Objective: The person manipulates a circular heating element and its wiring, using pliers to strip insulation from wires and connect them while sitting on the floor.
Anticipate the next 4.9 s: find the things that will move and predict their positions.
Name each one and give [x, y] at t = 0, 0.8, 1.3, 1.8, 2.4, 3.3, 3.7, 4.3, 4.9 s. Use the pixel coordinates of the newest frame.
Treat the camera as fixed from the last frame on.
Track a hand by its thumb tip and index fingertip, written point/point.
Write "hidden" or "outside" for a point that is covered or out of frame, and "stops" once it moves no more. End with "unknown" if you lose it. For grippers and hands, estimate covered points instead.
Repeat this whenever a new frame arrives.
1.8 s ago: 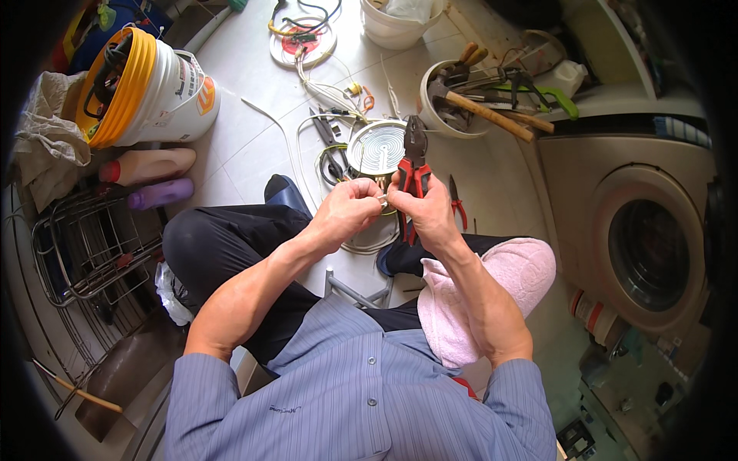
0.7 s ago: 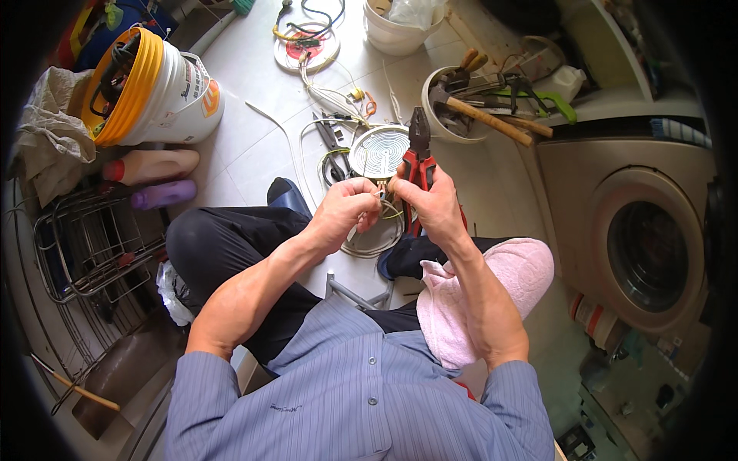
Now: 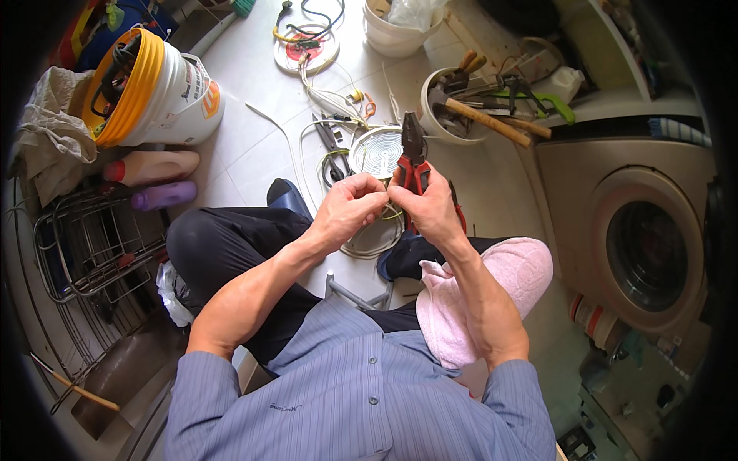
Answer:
red and black combination pliers: [413, 165] [424, 162] [429, 159] [427, 157] [423, 160] [425, 159] [417, 163] [417, 162] [423, 158]

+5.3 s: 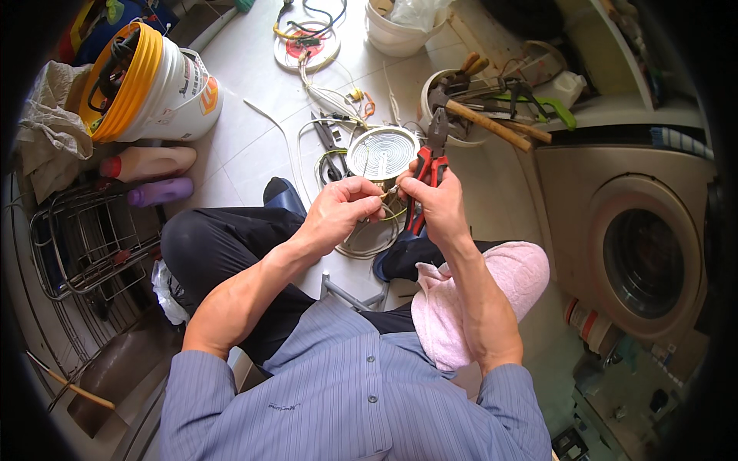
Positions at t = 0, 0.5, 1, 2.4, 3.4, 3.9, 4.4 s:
red and black combination pliers: [432, 160] [428, 160] [416, 166] [416, 167] stops
right hand: [405, 180]/[413, 169] [403, 178]/[410, 168] [394, 186]/[401, 180] [394, 192]/[396, 184] [401, 192]/[405, 186] stops

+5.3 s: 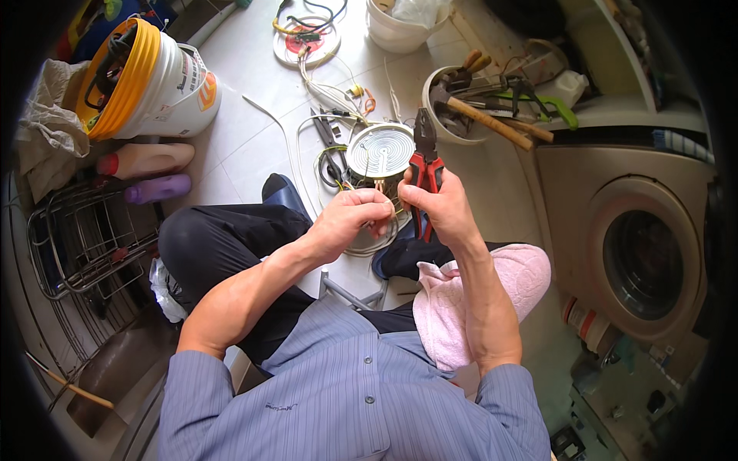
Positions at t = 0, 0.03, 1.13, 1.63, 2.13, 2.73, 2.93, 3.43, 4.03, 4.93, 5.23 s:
red and black combination pliers: [426, 164] [425, 164] [424, 167] [421, 170] [421, 170] [416, 172] [416, 172] [417, 170] [414, 171] stops

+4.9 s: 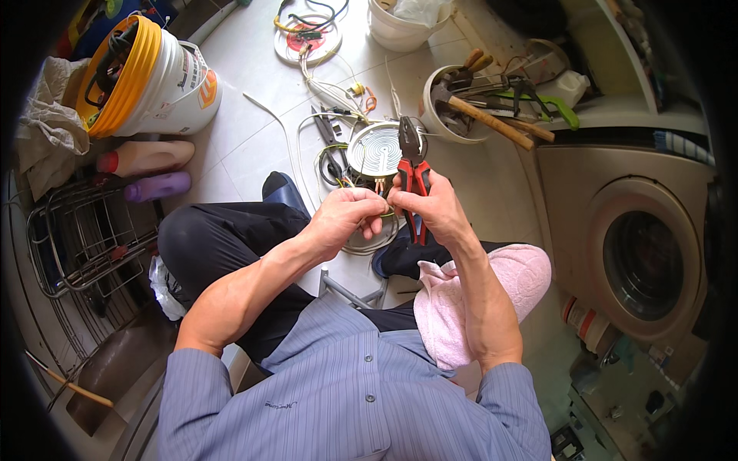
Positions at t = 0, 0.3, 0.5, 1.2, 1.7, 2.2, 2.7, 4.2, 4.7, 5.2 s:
red and black combination pliers: [413, 171] [410, 171] [409, 172] [396, 163] [426, 160] [483, 165] [472, 164] [437, 176] [578, 203] [458, 283]
left hand: [380, 203]/[385, 212] [383, 205]/[385, 213] [384, 207]/[385, 215] [388, 180]/[391, 176] [359, 174]/[361, 164] [364, 189]/[365, 191] [352, 178]/[355, 183] [361, 162]/[363, 154] [369, 182]/[361, 174] [342, 175]/[338, 171]
right hand: [396, 195]/[398, 187] [396, 195]/[397, 189] [395, 195]/[397, 189] [375, 195]/[377, 173] [403, 184]/[406, 168] [459, 165]/[466, 156] [447, 168]/[455, 155] [424, 186]/[426, 180] [564, 204]/[563, 198] [445, 292]/[453, 296]

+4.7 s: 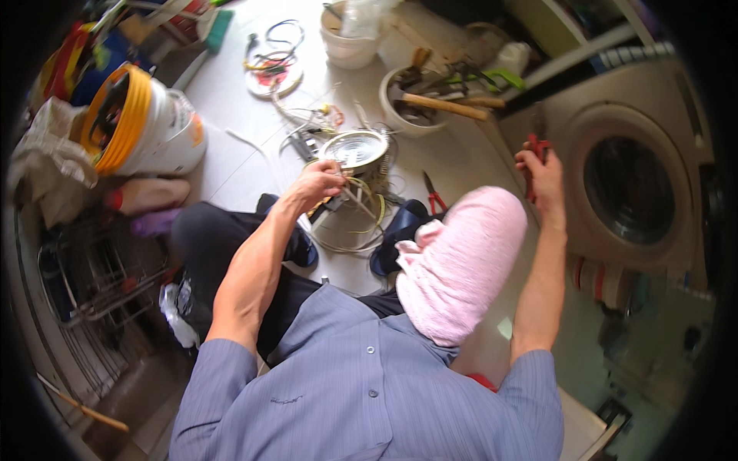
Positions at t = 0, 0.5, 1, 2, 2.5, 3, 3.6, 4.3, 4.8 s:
red and black combination pliers: [537, 148] [459, 271] [439, 284] hidden hidden hidden hidden hidden hidden
round heating element with attached wiring: [353, 159] [359, 152] [364, 146] [354, 163] [347, 165] [353, 162] stops
small knife with silver blade: hidden hidden hidden hidden hidden [395, 196] [402, 201] [366, 184] [356, 189]
left hand: [345, 181]/[336, 176] [320, 181]/[316, 178] [316, 176]/[315, 173] [323, 188]/[319, 182] [318, 194]/[305, 187] [327, 180]/[321, 182] [330, 177]/[332, 178] [343, 183]/[340, 171] [343, 187]/[334, 175]
right hand: [524, 152]/[523, 148] [448, 282]/[457, 285] [432, 294]/[445, 289] [486, 235]/[484, 239] [445, 105]/[444, 102] [397, 199]/[400, 194] [410, 203]/[415, 202] [368, 193]/[374, 183] [358, 201]/[368, 194]

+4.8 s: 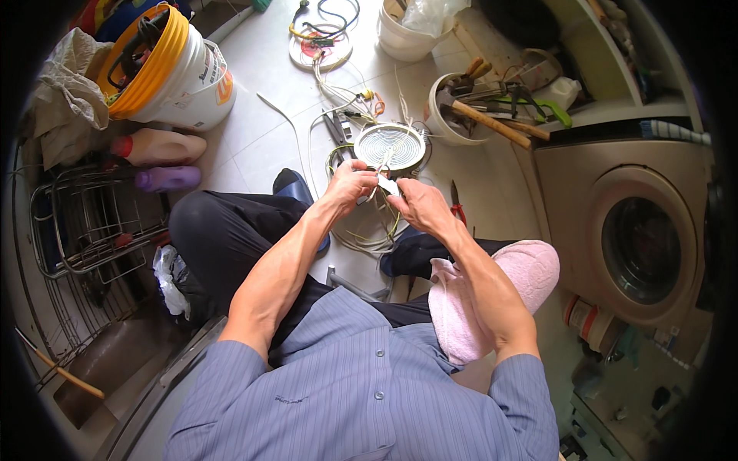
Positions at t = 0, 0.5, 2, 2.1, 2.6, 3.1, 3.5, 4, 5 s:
small knife with silver blade: [391, 187] [390, 186] [393, 183] [395, 182] [390, 188] [483, 148] [405, 172] [403, 169] [386, 188]
left hand: [377, 180]/[369, 166] [378, 183]/[372, 171] [374, 179]/[371, 172] [375, 179]/[372, 172] [374, 187]/[375, 178] [369, 191]/[370, 184] [379, 196]/[379, 184] [388, 201]/[391, 183] [375, 186]/[379, 184]
right hand: [392, 199]/[402, 194] [394, 200]/[404, 192] [394, 193]/[404, 191] [398, 192]/[406, 191] [393, 199]/[403, 194] [482, 152]/[485, 156] [395, 183]/[394, 193] [395, 178]/[394, 183] [384, 195]/[399, 199]

